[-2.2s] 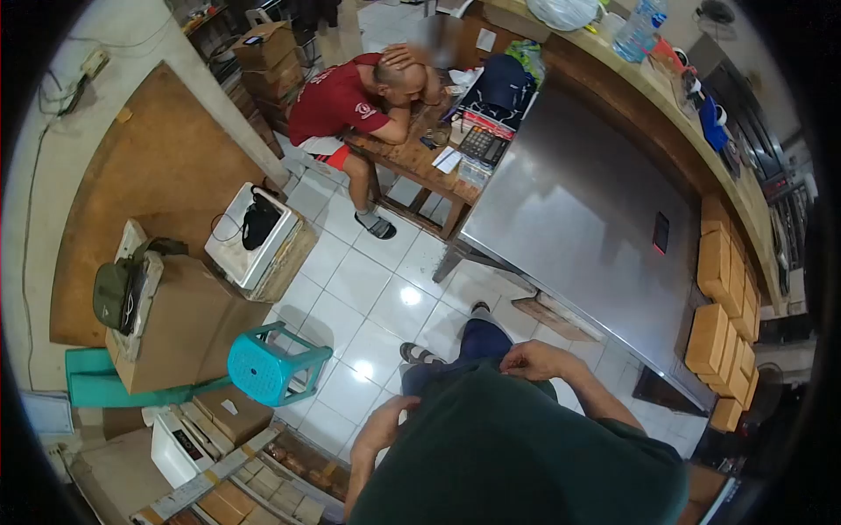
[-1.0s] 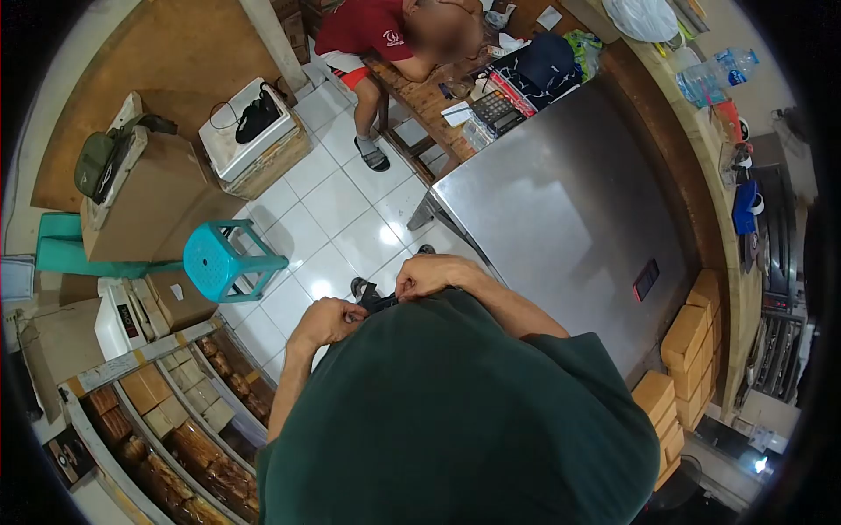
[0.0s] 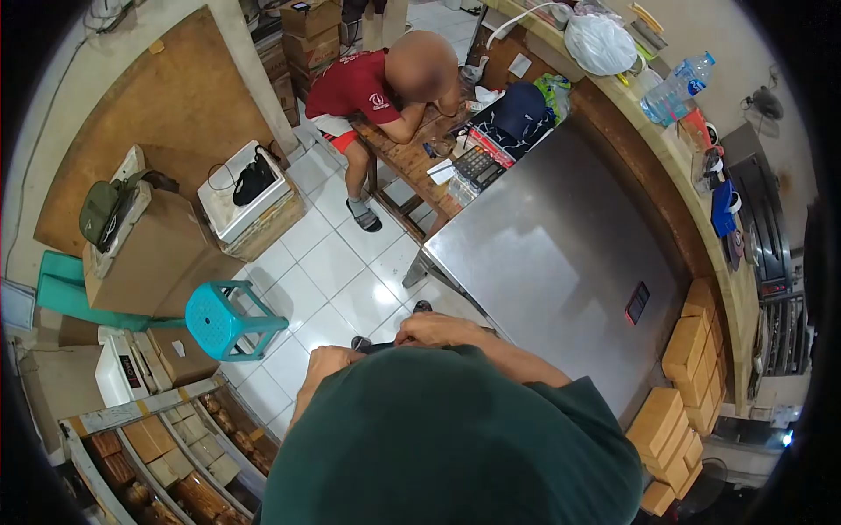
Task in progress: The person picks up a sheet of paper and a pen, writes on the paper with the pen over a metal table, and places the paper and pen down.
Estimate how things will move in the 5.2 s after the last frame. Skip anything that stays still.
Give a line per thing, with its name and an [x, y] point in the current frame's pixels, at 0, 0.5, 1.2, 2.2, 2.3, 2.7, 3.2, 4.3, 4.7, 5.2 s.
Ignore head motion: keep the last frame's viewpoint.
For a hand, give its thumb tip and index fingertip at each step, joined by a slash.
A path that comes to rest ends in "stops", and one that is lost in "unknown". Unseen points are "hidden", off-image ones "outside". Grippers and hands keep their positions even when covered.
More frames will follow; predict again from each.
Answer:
left hand: [366, 368]/[363, 363] [373, 369]/[373, 362] [375, 371]/[372, 372] [360, 389]/[364, 382] [350, 403]/[351, 397] [355, 448]/[353, 445] [350, 451]/[353, 441] [335, 451]/[331, 454] [343, 454]/[339, 459] [340, 453]/[336, 459]
right hand: [403, 349]/[399, 343] [416, 349]/[429, 355] [412, 344]/[422, 351] [435, 352]/[443, 354] [452, 353]/[455, 355] [487, 387]/[483, 387] [470, 409]/[470, 411] [468, 414]/[474, 409] [461, 409]/[465, 412] [469, 403]/[469, 406]

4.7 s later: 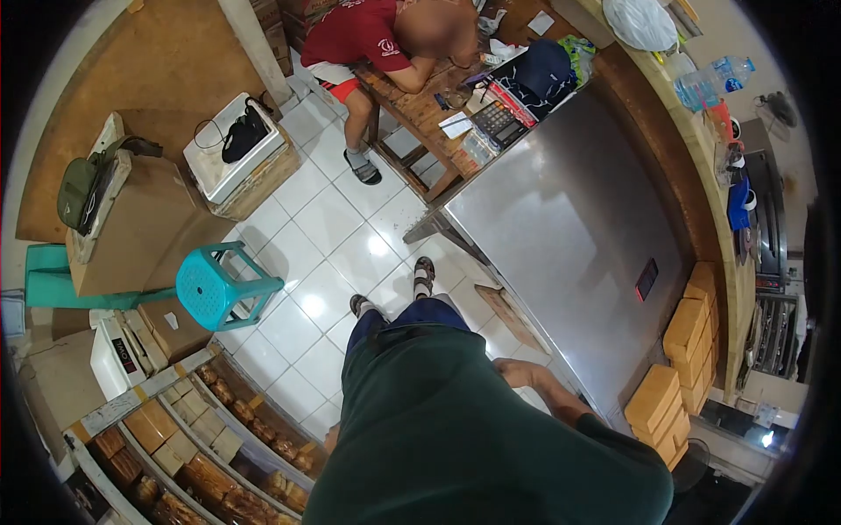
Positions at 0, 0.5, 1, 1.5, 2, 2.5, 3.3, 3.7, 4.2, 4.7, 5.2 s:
gray ballpoint pen: [455, 122] [455, 122] [455, 122] [455, 122] [455, 122] [455, 122] [455, 122] [455, 122] [455, 122] [455, 122] [424, 151]
left hand: [351, 426]/[346, 431] [349, 428]/[344, 433] [336, 428]/[333, 423] [330, 411]/[336, 407] [345, 364]/[344, 360] [344, 353]/[342, 345] [318, 262]/[329, 251] [301, 194]/[308, 193] [239, 164]/[243, 172] [266, 133]/[270, 140] [294, 106]/[299, 111]
right hand: [480, 384]/[480, 384] [490, 379]/[487, 380] [484, 374]/[477, 377] [469, 370]/[463, 370] [442, 337]/[441, 338] [415, 330]/[419, 331] [368, 252]/[368, 251] [374, 175]/[374, 182] [416, 166]/[417, 176] [433, 137]/[434, 147] [418, 160]/[422, 162]

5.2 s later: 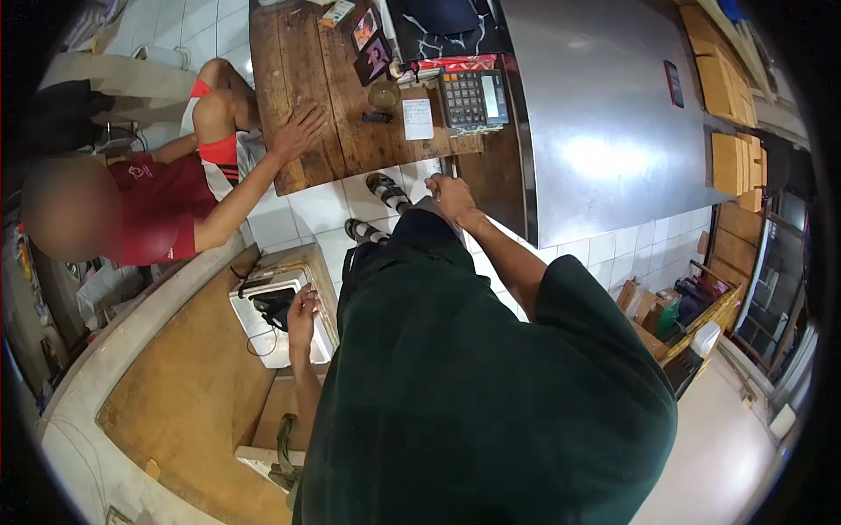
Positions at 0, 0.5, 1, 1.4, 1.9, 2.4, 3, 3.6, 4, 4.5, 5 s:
small white note paper: [418, 119] [418, 119] [414, 119] [416, 154] [549, 237] [651, 151] [662, 128] [654, 33] [648, 26] [654, 43] [640, 39]
gray ballpoint pen: [439, 192] [405, 145] [415, 160] [424, 173] [553, 273] [705, 186] [705, 114] [647, 52] [632, 44] [622, 37] [609, 35]
left hand: [309, 297]/[312, 287] [300, 312]/[303, 304] [291, 338]/[294, 328] [296, 342]/[299, 331] [316, 257]/[322, 249] [426, 199]/[422, 185] [578, 128]/[570, 82] [599, 44]/outside [597, 47]/[584, 1] [601, 41]/outside [600, 23]/outside
right hand: [431, 188]/[435, 185] [409, 136]/[419, 127] [413, 137]/[425, 132] [415, 161]/[421, 157] [548, 238]/[546, 229] [714, 162]/[706, 154] [697, 93]/[704, 93] [635, 33]/[637, 29] [621, 33]/[625, 27] [617, 28]/[621, 22] [612, 25]/[613, 15]

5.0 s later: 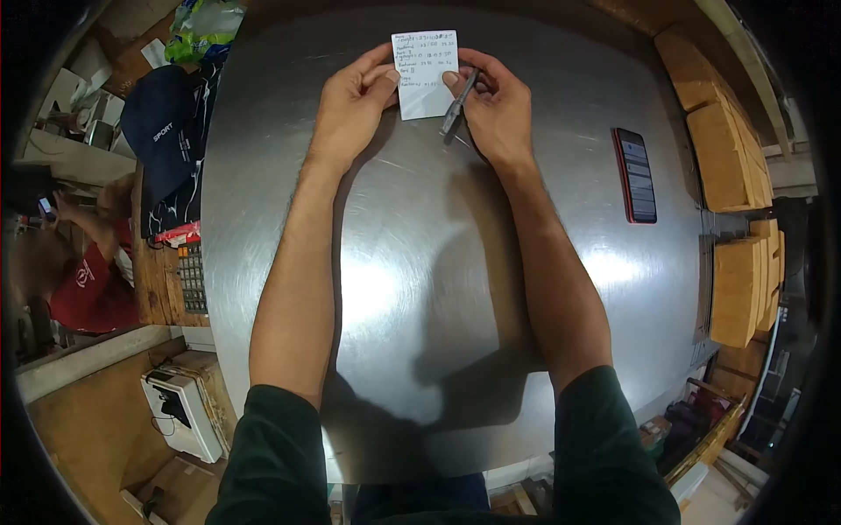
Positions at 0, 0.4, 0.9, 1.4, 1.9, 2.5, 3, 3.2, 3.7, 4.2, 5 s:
small white note paper: [426, 75] [430, 65] [422, 51] [417, 61] [423, 72] [419, 67] [417, 67] [422, 68] [422, 67] [419, 65] [420, 41]
left hand: [407, 86]/[381, 41] [405, 93]/[394, 53] [402, 93]/[385, 50] [399, 88]/[374, 40] [401, 79]/[387, 30] [401, 91]/[381, 34] [401, 92]/[381, 37] [398, 93]/[383, 41] [399, 97]/[389, 41] [396, 98]/[383, 45] [398, 103]/[377, 48]
right hand: [447, 81]/[456, 57] [450, 81]/[454, 63] [442, 93]/[446, 69] [436, 94]/[440, 66] [439, 93]/[443, 66] [438, 93]/[442, 66] [438, 93]/[442, 67] [442, 94]/[446, 67] [445, 93]/[445, 68] [448, 93]/[444, 69] [448, 99]/[443, 76]

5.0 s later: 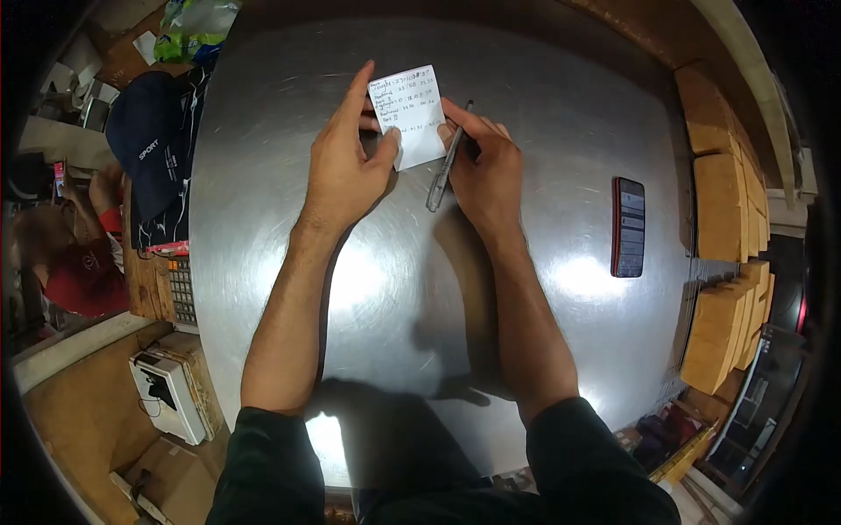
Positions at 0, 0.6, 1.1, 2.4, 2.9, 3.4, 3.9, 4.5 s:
small white note paper: [409, 117] [407, 118] [396, 133] hidden [413, 152] stops
gray ballpoint pen: [449, 159] [435, 154] [430, 164] [510, 159] [493, 170] [515, 146] stops
left hand: [389, 139]/[372, 74] [390, 134]/[372, 65] [373, 126]/[368, 94] unknown
right hand: [443, 139]/[440, 111] [448, 140]/[442, 108] [436, 144]/[435, 128] [443, 150]/[461, 143] [437, 156]/[445, 151] [464, 119]/[470, 121] stops

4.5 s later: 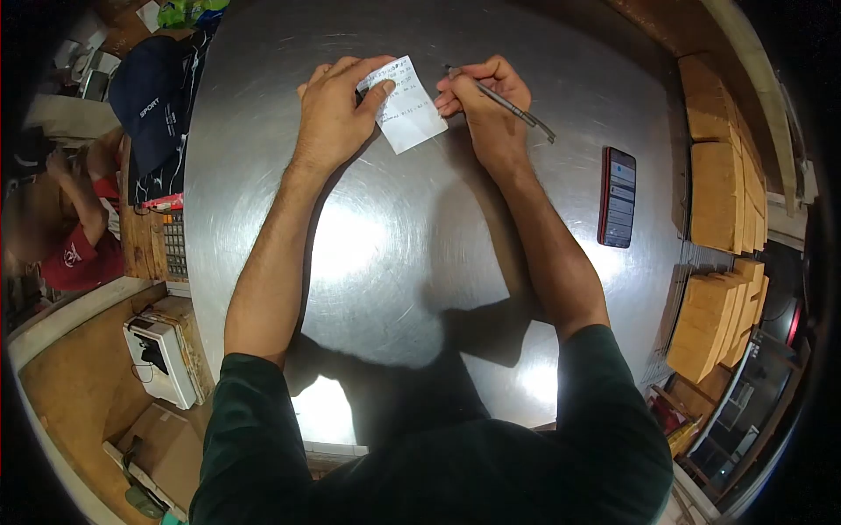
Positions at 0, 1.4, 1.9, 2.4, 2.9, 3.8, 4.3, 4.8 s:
gray ballpoint pen: [502, 104] [461, 129] [462, 129] [462, 132] [503, 117] [479, 142] [461, 144] [467, 144]
left hand: [384, 88]/[388, 66] [385, 90]/[393, 69] [386, 92]/[394, 71] [389, 90]/[391, 68] [384, 90]/[387, 66] [378, 102]/[387, 67] [376, 104]/[392, 88] [379, 104]/[393, 88]
right hand: [452, 83]/[462, 80] [411, 122]/[428, 122] [413, 123]/[432, 123] [410, 124]/[432, 122] [457, 82]/[467, 71] [425, 119]/[438, 114] [407, 131]/[421, 131] [412, 130]/[430, 129]

